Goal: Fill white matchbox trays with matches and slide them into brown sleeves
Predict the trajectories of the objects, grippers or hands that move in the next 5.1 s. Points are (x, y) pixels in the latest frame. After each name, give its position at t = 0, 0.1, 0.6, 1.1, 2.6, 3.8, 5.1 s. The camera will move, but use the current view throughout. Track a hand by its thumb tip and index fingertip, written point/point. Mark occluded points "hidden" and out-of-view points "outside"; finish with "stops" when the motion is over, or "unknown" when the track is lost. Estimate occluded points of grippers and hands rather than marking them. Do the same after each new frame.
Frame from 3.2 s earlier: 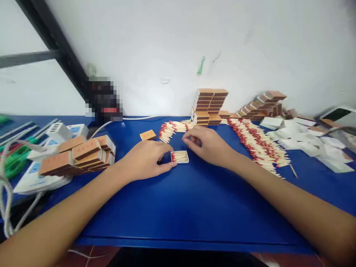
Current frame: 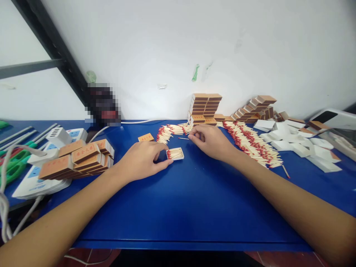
white matchbox tray: (175, 154) (175, 154) (173, 156) (183, 145) (186, 146) hidden hidden
brown matchbox sleeve: (146, 138) (146, 138) (145, 139) (160, 138) (170, 146) (172, 137) (215, 117)
left hand: (170, 159)/(167, 153) (170, 159)/(166, 153) (152, 140)/(143, 130) (161, 144)/(160, 135) (169, 150)/(171, 140) (172, 150)/(171, 138) (169, 148)/(171, 141)
right hand: (191, 136)/(192, 140) (190, 135)/(193, 139) (181, 164)/(180, 155) (190, 152)/(186, 144) (193, 150)/(188, 143) (173, 159)/(175, 128) (216, 119)/(215, 113)

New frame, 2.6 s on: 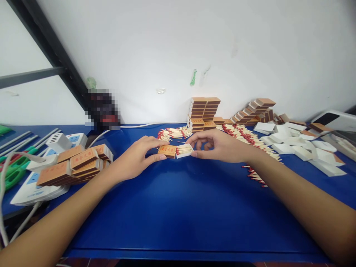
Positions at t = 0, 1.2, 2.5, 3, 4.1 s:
brown matchbox sleeve: (167, 151) (169, 144) (213, 122) (211, 121) (210, 120)
left hand: (168, 155)/(170, 145) (171, 155)/(169, 143) (167, 153)/(169, 146) (166, 155)/(168, 150) (167, 158)/(170, 154)
right hand: (191, 156)/(187, 148) (171, 165)/(174, 133) (214, 123)/(214, 116) (211, 126)/(213, 120) (252, 104)/(265, 100)

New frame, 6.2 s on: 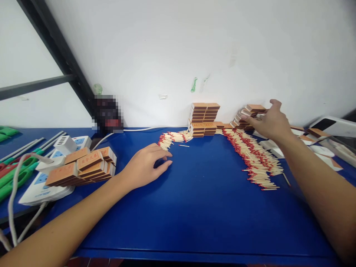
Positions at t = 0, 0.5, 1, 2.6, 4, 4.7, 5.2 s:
white matchbox tray: hidden hidden hidden (271, 123) (184, 167) (179, 163) (178, 162)
red-tipped match: (184, 145) (184, 145) (184, 145) (184, 145) (184, 145) (184, 150) (184, 153)
left hand: (171, 162)/(174, 158) (171, 163)/(174, 158) (170, 163)/(174, 159) (170, 163)/(174, 159) (179, 176)/(181, 167) (174, 170)/(175, 161) (174, 170)/(175, 161)
right hand: (241, 119)/(270, 102) (241, 115)/(266, 103) (240, 111)/(262, 102) (264, 121)/(278, 124) (189, 142)/(191, 145) (188, 147)/(190, 150) (189, 149)/(190, 152)

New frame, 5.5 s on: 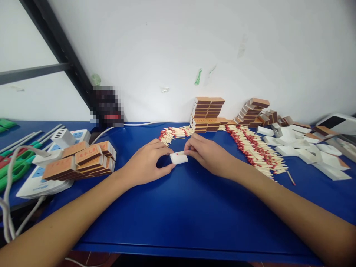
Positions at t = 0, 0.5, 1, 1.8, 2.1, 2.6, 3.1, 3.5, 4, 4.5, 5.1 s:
red-tipped match: hidden hidden (191, 136) (178, 157) (178, 160) hidden hidden hidden hidden hidden hidden
red-tipped match: hidden hidden hidden hidden hidden hidden (192, 139) (183, 151) hidden hidden hidden
right hand: (187, 150)/(188, 154) (192, 138)/(189, 139) (194, 138)/(194, 138) (185, 155)/(184, 159) (182, 157)/(182, 161) (191, 142)/(190, 144) (196, 137)/(196, 140) (189, 148)/(189, 151) (192, 143)/(189, 142) (194, 139)/(196, 143) (190, 140)/(187, 139)

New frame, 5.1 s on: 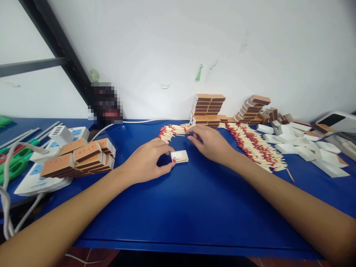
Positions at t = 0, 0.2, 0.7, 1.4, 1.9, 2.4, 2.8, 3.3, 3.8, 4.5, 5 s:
red-tipped match: hidden hidden (191, 137) (179, 155) hidden hidden hidden hidden hidden hidden hidden
red-tipped match: hidden hidden hidden hidden (189, 136) (185, 146) (179, 154) hidden hidden hidden hidden
red-tipped match: hidden hidden hidden hidden hidden hidden hidden hidden (181, 139) (175, 155) hidden
right hand: (190, 138)/(187, 137) (194, 134)/(189, 132) (193, 137)/(195, 138) (184, 149)/(185, 153) (193, 135)/(191, 137) (188, 145)/(191, 147) (182, 154)/(183, 155) (185, 139)/(181, 138) (185, 139)/(185, 141) (179, 154)/(179, 156) (183, 153)/(182, 155)

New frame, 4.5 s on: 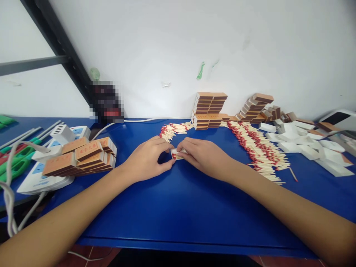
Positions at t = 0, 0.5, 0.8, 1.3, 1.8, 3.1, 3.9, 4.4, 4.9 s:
right hand: (181, 153)/(181, 154) (185, 151)/(184, 154) (178, 158)/(180, 161) (187, 137)/(185, 136) (188, 136)/(189, 138) (188, 137)/(183, 133) (185, 138)/(181, 141) (188, 138)/(190, 141) (187, 136)/(185, 135)

